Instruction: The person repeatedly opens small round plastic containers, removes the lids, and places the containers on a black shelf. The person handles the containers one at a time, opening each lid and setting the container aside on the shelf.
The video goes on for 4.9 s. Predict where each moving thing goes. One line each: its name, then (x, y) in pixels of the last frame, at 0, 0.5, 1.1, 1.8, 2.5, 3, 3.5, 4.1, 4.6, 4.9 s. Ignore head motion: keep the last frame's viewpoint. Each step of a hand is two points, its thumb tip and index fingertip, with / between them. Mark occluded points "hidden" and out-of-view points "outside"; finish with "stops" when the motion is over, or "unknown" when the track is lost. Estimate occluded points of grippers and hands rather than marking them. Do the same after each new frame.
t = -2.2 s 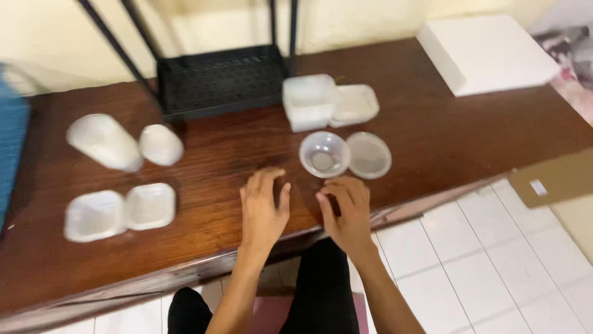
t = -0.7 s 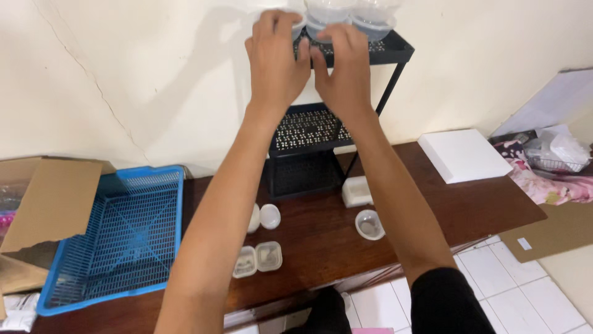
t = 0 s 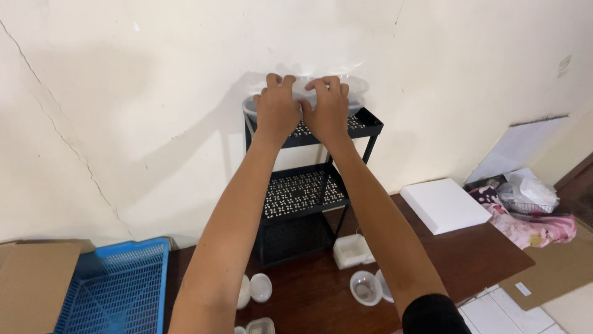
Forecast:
clear round plastic container: (305, 90) (307, 86) (308, 83) (329, 166) (326, 202) (322, 247) (317, 311) (319, 318) (323, 324) (323, 325)
clear round plastic lid: (305, 81) (307, 79) (308, 75) (328, 161) (327, 198) (322, 244) (317, 310) (319, 315) (322, 319) (322, 319)
left hand: (293, 105)/(292, 81) (297, 98)/(298, 85) (298, 98)/(296, 84) (325, 187)/(315, 161) (325, 221)/(316, 198) (321, 269)/(310, 252) (316, 331)/(310, 317) outside/(302, 313) outside/(307, 304) outside/(306, 308)
right hand: (305, 103)/(308, 89) (310, 99)/(312, 87) (313, 98)/(313, 89) (334, 188)/(336, 178) (331, 219)/(334, 211) (334, 268)/(333, 261) (328, 329)/(327, 324) outside/(329, 327) outside/(327, 333) outside/(328, 333)

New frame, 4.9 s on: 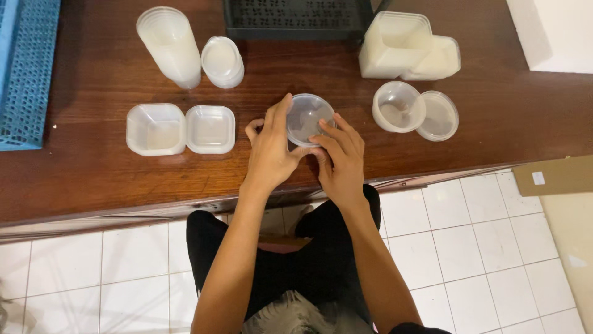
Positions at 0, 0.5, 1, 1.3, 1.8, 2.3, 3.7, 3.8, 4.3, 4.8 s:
clear round plastic container: (309, 122) (309, 125) (309, 127) stops
clear round plastic lid: (309, 119) (309, 123) (310, 125) stops
left hand: (316, 151)/(288, 96) (307, 155)/(293, 97) (302, 154)/(296, 98) (301, 160)/(298, 98) (316, 166)/(309, 113) (320, 163)/(308, 116) (317, 175)/(315, 123) (318, 174)/(314, 124) (317, 165)/(318, 138) (317, 164)/(319, 138)
right hand: (311, 147)/(313, 138) (302, 159)/(334, 106) (303, 160)/(320, 119) (300, 168)/(317, 120) (311, 161)/(319, 132) (301, 159)/(325, 114) (302, 163)/(327, 111) (302, 162)/(328, 112) (301, 161)/(332, 101) (303, 161)/(328, 105)

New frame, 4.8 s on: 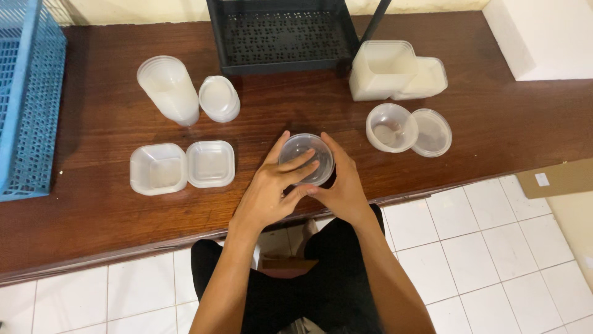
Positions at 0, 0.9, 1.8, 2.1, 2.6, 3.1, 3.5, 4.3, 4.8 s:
left hand: (316, 193)/(316, 167) (314, 187)/(312, 171) (316, 193)/(319, 174) (313, 190)/(317, 172) (317, 203)/(315, 172) (315, 192)/(314, 169) (308, 181)/(312, 167) (319, 192)/(315, 162) (318, 196)/(315, 168)
right hand: (302, 189)/(323, 135) (296, 188)/(323, 139) (303, 191)/(334, 129) (300, 192)/(334, 128) (297, 186)/(328, 134) (300, 186)/(324, 135) (300, 185)/(328, 131) (300, 189)/(325, 135) (297, 187)/(327, 139)

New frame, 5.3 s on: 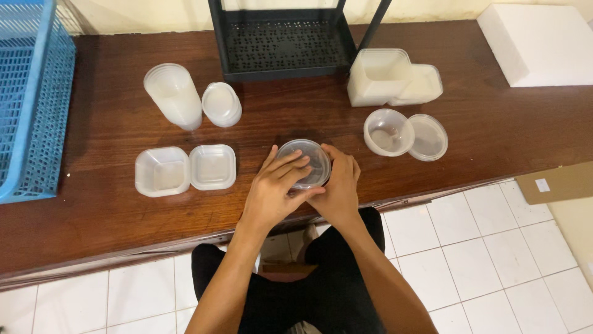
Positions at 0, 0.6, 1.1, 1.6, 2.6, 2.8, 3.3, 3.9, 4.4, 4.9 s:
clear round plastic container: (304, 165) (301, 164) (297, 165) (295, 164) (291, 161) (290, 162) (284, 163) (289, 174) (295, 174) (380, 146)
clear round plastic lid: (304, 163) (301, 162) (299, 162) (297, 157) (333, 158) (330, 161) (331, 166) (332, 178) (333, 185) (438, 168)
left hand: (321, 193)/(307, 173) (324, 195)/(274, 126) (319, 195)/(272, 125) (319, 191)/(269, 123) (312, 175)/(273, 130) (310, 178)/(277, 135) (290, 191)/(279, 175) (298, 201)/(278, 193) (304, 203)/(283, 197) (372, 178)/(354, 166)
right hand: (300, 185)/(324, 146) (294, 192)/(319, 145) (320, 183)/(307, 168) (321, 170)/(310, 165) (354, 165)/(355, 158) (360, 170)/(361, 162) (331, 181)/(338, 174) (317, 200)/(335, 190) (315, 208)/(340, 195) (412, 183)/(462, 164)

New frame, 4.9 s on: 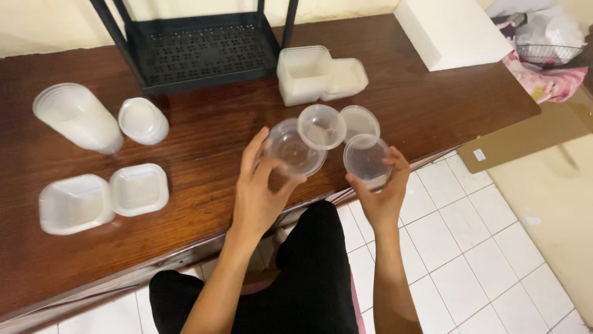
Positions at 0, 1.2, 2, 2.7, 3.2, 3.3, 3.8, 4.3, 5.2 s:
clear round plastic container: (295, 148) (328, 120) (302, 117) (302, 117) (302, 117) hidden hidden hidden hidden
clear round plastic lid: (368, 160) (362, 121) (357, 113) stops
left hand: (302, 179)/(282, 170) (338, 154)/(305, 104) (216, 197)/(212, 185) (127, 50)/(127, 19) unknown
right hand: (347, 177)/(389, 152) (343, 142)/(379, 111) (227, 194)/(224, 183) (152, 55)/(143, 19) unknown

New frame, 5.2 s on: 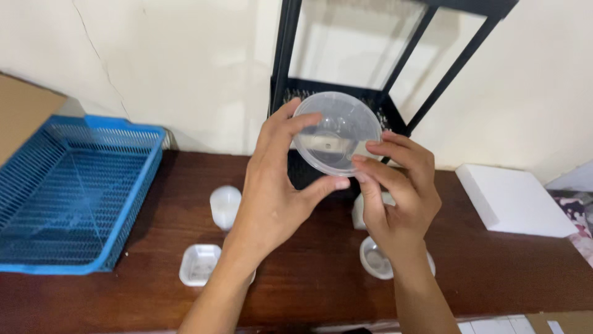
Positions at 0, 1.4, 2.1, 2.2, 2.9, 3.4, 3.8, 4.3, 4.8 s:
clear round plastic container with lid: (335, 133) (316, 285) (317, 283) (317, 283) (314, 284) (315, 283) (315, 283) (315, 284) (316, 289)
left hand: (345, 184)/(311, 112) (321, 302)/(294, 249) (322, 301)/(297, 254) (321, 301)/(298, 254) (320, 303)/(298, 252) (320, 304)/(295, 252) (318, 302)/(300, 251) (321, 305)/(300, 256) (317, 307)/(302, 253)
right hand: (354, 167)/(357, 160) (319, 301)/(320, 295) (315, 301)/(317, 289) (315, 301)/(317, 289) (315, 301)/(319, 291) (313, 304)/(316, 291) (313, 303)/(314, 289) (315, 301)/(315, 290) (307, 310)/(320, 294)

